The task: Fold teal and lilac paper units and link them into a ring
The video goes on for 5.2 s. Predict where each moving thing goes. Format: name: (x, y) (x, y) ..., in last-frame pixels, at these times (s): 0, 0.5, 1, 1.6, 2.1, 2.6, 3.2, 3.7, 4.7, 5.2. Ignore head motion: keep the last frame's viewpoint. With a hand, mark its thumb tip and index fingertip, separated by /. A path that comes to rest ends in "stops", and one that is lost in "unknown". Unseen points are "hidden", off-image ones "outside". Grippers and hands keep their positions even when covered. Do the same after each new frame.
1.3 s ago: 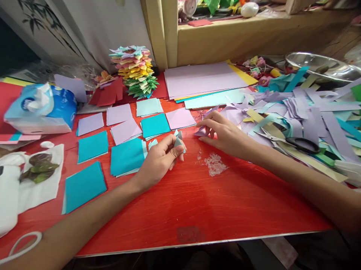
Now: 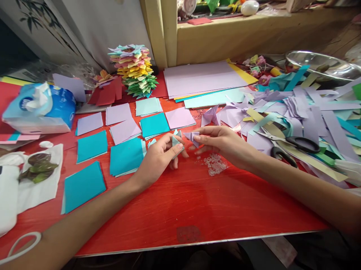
light teal folded paper unit: (177, 140) (178, 142) (178, 144) (178, 146) (178, 145) (179, 145) (180, 145) (180, 145) (179, 143) (182, 147)
lilac folded paper unit: (193, 137) (196, 130) (196, 137) (197, 144) (198, 144) (197, 148) (198, 144) (198, 144) (195, 143) (195, 145)
left hand: (184, 144)/(185, 145) (188, 146)/(185, 144) (188, 147)/(185, 144) (187, 148)/(187, 145) (187, 148)/(186, 145) (186, 146)/(183, 142) (187, 148)/(185, 143) (187, 148)/(185, 143) (188, 149)/(186, 145) (190, 152)/(190, 142)
right hand: (195, 138)/(187, 140) (197, 136)/(196, 131) (194, 143)/(193, 139) (198, 143)/(191, 145) (197, 145)/(193, 145) (200, 146)/(191, 148) (199, 144)/(193, 144) (199, 143)/(194, 143) (193, 146)/(192, 146) (191, 146)/(194, 153)

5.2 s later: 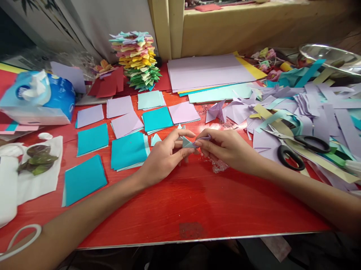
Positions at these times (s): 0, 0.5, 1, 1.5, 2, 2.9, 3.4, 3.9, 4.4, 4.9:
light teal folded paper unit: (186, 143) (184, 140) (183, 141) (183, 146) (193, 161) (189, 155) (189, 153) hidden hidden hidden
lilac folded paper unit: (201, 140) (200, 138) (197, 139) (196, 147) (212, 166) (188, 139) (188, 140) (188, 142) stops
light teal folded paper unit: hidden hidden hidden (180, 130) (179, 130) (211, 131) (210, 129) (214, 130) (214, 137) (213, 135)
left hand: (195, 147)/(194, 137) (193, 146)/(192, 133) (193, 145)/(192, 134) (196, 150)/(193, 156) (204, 168)/(207, 166) (195, 144)/(194, 146) (195, 143)/(196, 145) (194, 146)/(199, 141) stops
right hand: (196, 142)/(198, 148) (194, 144)/(198, 148) (197, 139)/(200, 143) (199, 137)/(201, 147) (184, 128)/(185, 131) (205, 137)/(203, 137) (207, 133)/(203, 132) (210, 140)/(209, 131) (208, 142)/(204, 146) (207, 142)/(203, 144)

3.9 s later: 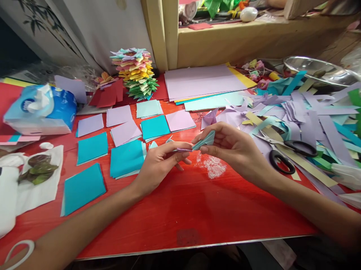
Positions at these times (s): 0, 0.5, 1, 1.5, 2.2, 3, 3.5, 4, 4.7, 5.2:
light teal folded paper unit: (205, 140) (205, 146) (205, 144) (205, 145) (204, 146) (202, 152) (202, 142) (204, 144) (202, 139) (203, 138)
left hand: (189, 153)/(194, 148) (189, 154)/(195, 151) (189, 155)/(195, 150) (189, 156)/(196, 151) (189, 154)/(196, 151) (189, 153)/(197, 151) (188, 152)/(196, 154) (188, 152)/(197, 156) (186, 147)/(188, 150) (188, 149)/(187, 153)
right hand: (203, 148)/(202, 140) (201, 150)/(198, 153) (201, 150)/(197, 152) (202, 151)/(198, 151) (201, 150)/(200, 152) (203, 152)/(196, 157) (199, 150)/(203, 158) (199, 151)/(205, 158) (201, 140)/(203, 152) (199, 142)/(203, 152)

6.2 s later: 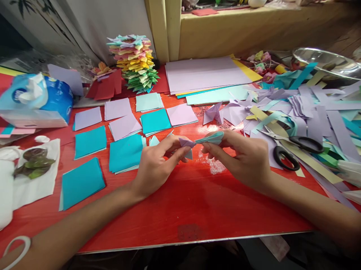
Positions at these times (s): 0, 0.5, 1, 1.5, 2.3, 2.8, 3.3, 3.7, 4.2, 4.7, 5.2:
lilac folded paper unit: (186, 143) (186, 144) (186, 144) (187, 146) (189, 148) (188, 149) (188, 151) (190, 153) (190, 153) (189, 152) (188, 150)
light teal folded paper unit: (210, 139) (209, 143) (207, 152) (209, 145) (206, 151) (205, 157) (202, 165) (206, 166) (209, 161) (210, 146) (210, 148)
left hand: (190, 151)/(191, 145) (190, 150)/(191, 147) (190, 150)/(191, 148) (189, 152)/(193, 147) stops
right hand: (204, 144)/(207, 149) (206, 145)/(203, 149) (215, 151)/(198, 153) (206, 148)/(200, 151) (213, 147)/(201, 152) (212, 155)/(199, 155) (210, 166)/(202, 160) (210, 167)/(203, 162) (211, 160)/(203, 158) (206, 151)/(207, 153) (208, 149)/(205, 151)

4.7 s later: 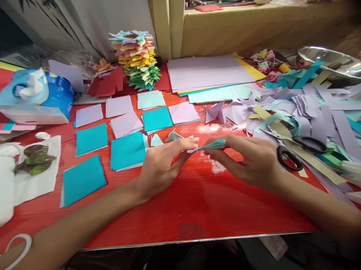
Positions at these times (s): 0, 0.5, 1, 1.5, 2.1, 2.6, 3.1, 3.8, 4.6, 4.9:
light teal folded paper unit: (214, 145) (213, 147) (211, 151) (213, 142) (211, 145) (211, 155) (210, 142) (211, 142) (212, 147) (212, 155)
right hand: (210, 149)/(210, 152) (212, 147)/(208, 150) (211, 151)/(210, 156) (208, 148)/(212, 159) (208, 150)/(204, 152) (214, 151)/(199, 149) (207, 147)/(206, 150) (203, 149)/(208, 156) (207, 150)/(205, 153) (210, 154)/(206, 154)

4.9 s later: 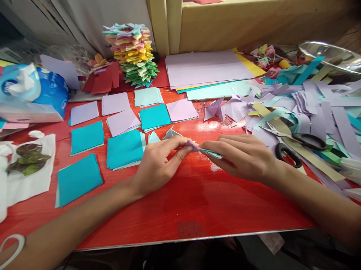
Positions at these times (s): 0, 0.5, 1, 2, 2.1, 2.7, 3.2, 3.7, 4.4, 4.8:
lilac folded paper unit: (192, 146) (191, 144) (190, 149) (189, 150) (189, 149) (190, 149) (189, 148) (183, 146) (186, 148) (188, 150)
light teal folded paper unit: (210, 153) (213, 146) (211, 153) (209, 151) (209, 152) (207, 155) (207, 149) (202, 142) (200, 144) (203, 145)
left hand: (192, 149)/(195, 149) (191, 149)/(194, 145) (191, 152)/(197, 148) (193, 153)/(197, 148) (193, 153)/(198, 148) (194, 153)/(199, 146) (194, 152)/(196, 139) (181, 145)/(194, 130) (178, 146)/(198, 133) (180, 148)/(197, 137)
right hand: (208, 152)/(204, 152) (206, 150)/(204, 151) (208, 153)/(200, 151) (205, 153)/(202, 152) (207, 153)/(201, 151) (213, 151)/(201, 152) (209, 146)/(203, 152) (203, 146)/(188, 140) (205, 144)/(188, 141) (204, 150)/(191, 144)

